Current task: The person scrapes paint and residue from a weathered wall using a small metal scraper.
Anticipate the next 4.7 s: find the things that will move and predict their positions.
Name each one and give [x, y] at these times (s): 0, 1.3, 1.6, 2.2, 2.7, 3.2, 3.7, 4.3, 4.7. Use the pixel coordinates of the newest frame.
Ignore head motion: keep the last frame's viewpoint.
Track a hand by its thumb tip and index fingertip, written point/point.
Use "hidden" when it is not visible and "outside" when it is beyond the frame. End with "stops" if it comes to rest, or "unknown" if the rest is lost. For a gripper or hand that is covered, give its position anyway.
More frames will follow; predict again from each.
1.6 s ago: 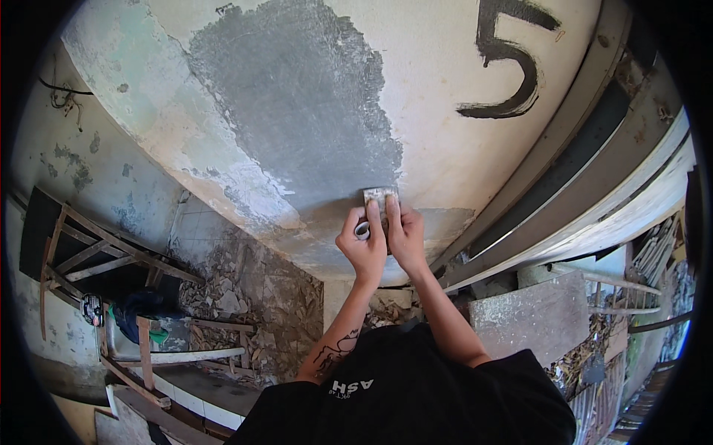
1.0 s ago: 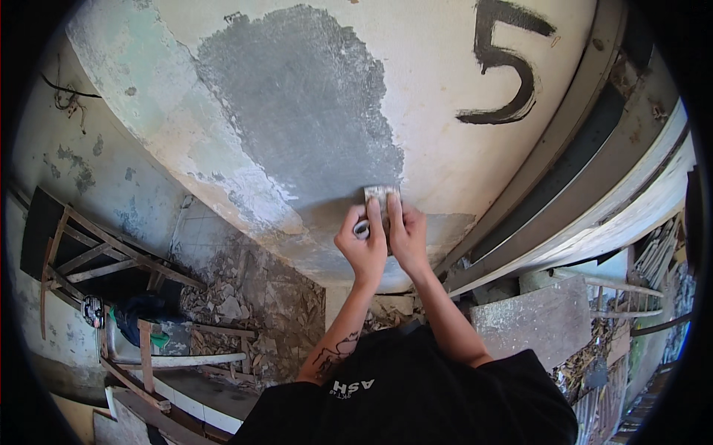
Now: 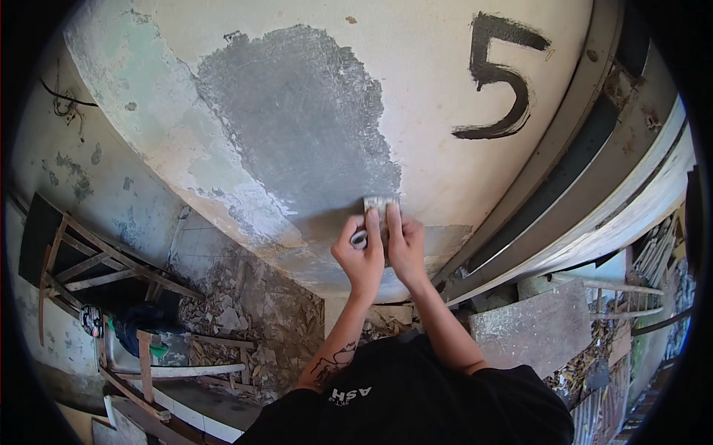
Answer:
flat metal scraper: [382, 222] [387, 193] [388, 194] [388, 189] [389, 191] [388, 193] [393, 175] [395, 179] [386, 184]
small rolled sandpaper: [359, 238] [356, 212] [357, 212] [356, 205] [356, 207] [356, 209] [362, 193] [361, 194] [353, 199]
left hand: [373, 209]/[372, 224] [373, 181]/[376, 200] [372, 182]/[379, 201] [372, 171]/[377, 196] [373, 174]/[378, 198] [373, 173]/[377, 196] [378, 158]/[379, 182] [375, 162]/[381, 188] [368, 164]/[375, 189]
right hand: [391, 205]/[383, 228] [396, 175]/[384, 205] [396, 177]/[384, 204] [398, 170]/[380, 193] [398, 169]/[386, 198] [399, 170]/[380, 191] [405, 154]/[388, 189] [404, 154]/[388, 187] [394, 154]/[386, 189]

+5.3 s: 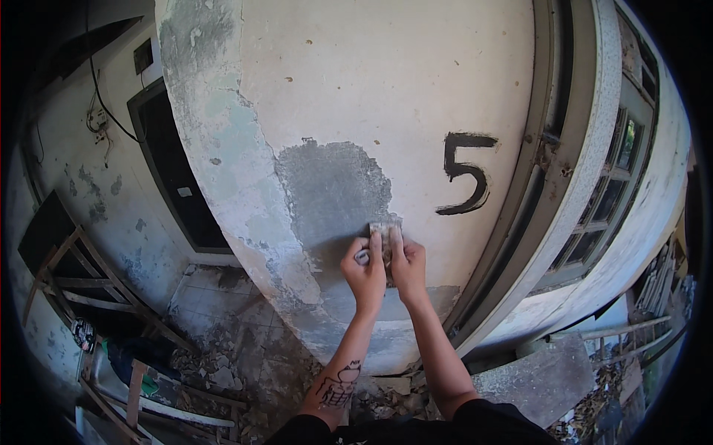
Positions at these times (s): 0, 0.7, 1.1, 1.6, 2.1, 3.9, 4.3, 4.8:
flat metal scraper: [387, 248] [386, 252] [387, 235] [379, 237] [383, 242] [388, 228] [386, 234] [383, 231]
small rolled sandpaper: [362, 256] [363, 258] [361, 243] [354, 244] [358, 247] [362, 235] stops
left hand: [375, 233]/[379, 250] [376, 235]/[380, 252] [375, 220]/[381, 238] [368, 220]/[372, 239] [373, 220]/[378, 237] [377, 215]/[380, 234] [373, 215]/[377, 235] [370, 214]/[376, 232]
right hand: [393, 226]/[388, 254] [394, 230]/[384, 255] [394, 219]/[388, 243] [387, 217]/[382, 244] [391, 221]/[384, 249] [395, 208]/[385, 235] [393, 214]/[386, 243] [388, 209]/[381, 237]

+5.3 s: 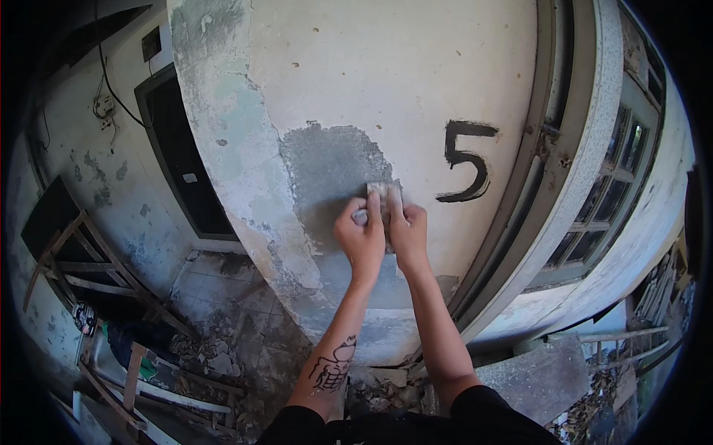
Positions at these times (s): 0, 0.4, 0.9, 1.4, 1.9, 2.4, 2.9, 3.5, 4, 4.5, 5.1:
flat metal scraper: [385, 212] [394, 221] [395, 207] [391, 221] [390, 202] [393, 213] [395, 200] [397, 298] [418, 369] [464, 412] [381, 312]
small rolled sandpaper: [360, 217] [368, 227] [369, 212] [366, 227] [362, 207] [367, 219] [368, 205] [372, 294] [391, 376] [362, 382] [350, 323]
left hand: [373, 194]/[376, 214] [382, 204]/[382, 227] [383, 188]/[389, 208] [381, 203]/[387, 222] [377, 184]/[382, 205] [381, 195]/[386, 214] [383, 183]/[386, 204] [384, 279]/[389, 289] [404, 368]/[403, 369] [369, 379]/[369, 375] [365, 311]/[362, 303]
right hand: [393, 194]/[384, 226] [400, 200]/[391, 230] [402, 185]/[394, 215] [398, 200]/[389, 224] [398, 180]/[386, 207] [398, 194]/[388, 215] [402, 183]/[389, 204] [404, 284]/[395, 300] [421, 378]/[418, 379] [466, 414]/[469, 407] [379, 318]/[378, 303]

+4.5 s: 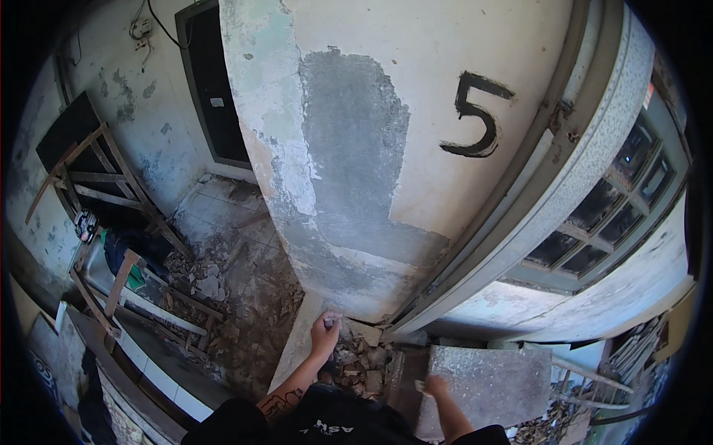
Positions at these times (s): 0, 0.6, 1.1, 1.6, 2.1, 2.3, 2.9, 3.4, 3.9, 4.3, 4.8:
flat metal scraper: [421, 386] [361, 248] [360, 234] [389, 155] [389, 146] [391, 143] [389, 147] [392, 147] [385, 145] stops
small rolled sandpaper: [330, 322] [328, 251] [333, 232] [363, 153] [361, 144] [362, 144] [359, 147] [364, 147] [356, 143] stops
left hand: [337, 321]/[339, 316] [346, 242]/[345, 235] [348, 224]/[351, 223] [383, 134]/[385, 146] [384, 123]/[380, 148] [383, 124]/[379, 149] [381, 127]/[377, 151] [387, 127]/[381, 151] [379, 121]/[374, 147] [380, 113]/[373, 140] [380, 119]/[371, 143]
right hand: [422, 390]/[427, 383] [357, 253]/[361, 239] [356, 236]/[360, 224] [399, 146]/[384, 160] [399, 140]/[388, 152] [400, 137]/[389, 150] [396, 143]/[389, 156] [399, 143]/[392, 156] [395, 137]/[388, 148] [388, 136]/[379, 151] [392, 132]/[383, 146]

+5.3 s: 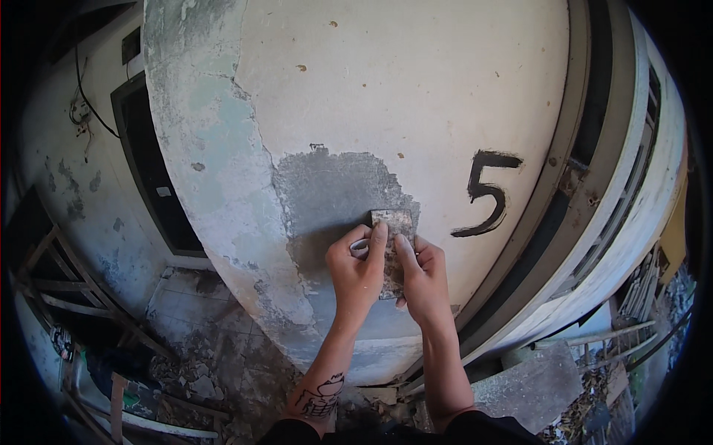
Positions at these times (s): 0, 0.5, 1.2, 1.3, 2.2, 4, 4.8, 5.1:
flat metal scraper: [391, 250] [389, 238] [390, 230] [390, 225] [392, 230] [406, 323] [403, 269] [406, 236]
small rolled sandpaper: [360, 247] [354, 232] [357, 225] [358, 219] [360, 229] hidden [372, 286] [381, 265]
left hand: [383, 219]/[381, 248] [379, 211]/[379, 238] [380, 204]/[375, 233] [379, 200]/[375, 228] [380, 203]/[380, 232] outside [394, 264]/[392, 256] [396, 240]/[395, 247]
right hand: [399, 231]/[388, 251] [396, 220]/[385, 241] [397, 216]/[383, 235] [398, 212]/[383, 230] [399, 212]/[387, 237] [410, 324]/[400, 310] [409, 307]/[400, 260] [403, 266]/[404, 231]

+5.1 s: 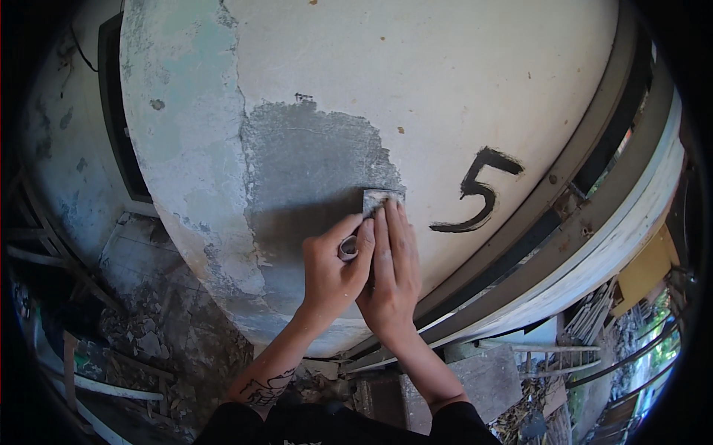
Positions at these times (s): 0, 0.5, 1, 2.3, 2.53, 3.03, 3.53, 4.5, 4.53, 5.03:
flat metal scraper: [381, 220] [383, 215] [380, 213] [387, 209] [384, 214] [382, 217] [387, 207] [382, 212] stops
small rolled sandpaper: [348, 248] [348, 230] [350, 232] [359, 226] [357, 233] [358, 237] [360, 219] [355, 228] [356, 222] [352, 227]
left hand: [369, 224]/[366, 231] [369, 208]/[368, 215] [371, 205]/[367, 220] [375, 204]/[370, 221] [372, 208]/[369, 224] [370, 212]/[369, 225] [372, 195]/[369, 216] [375, 193]/[373, 212] stops
right hand: [371, 252]/[380, 215] [370, 231]/[382, 206] [372, 224]/[381, 205] [372, 227]/[381, 206] [371, 228]/[383, 207] [370, 238]/[380, 213] [372, 221]/[383, 198] [373, 223]/[386, 204] stops

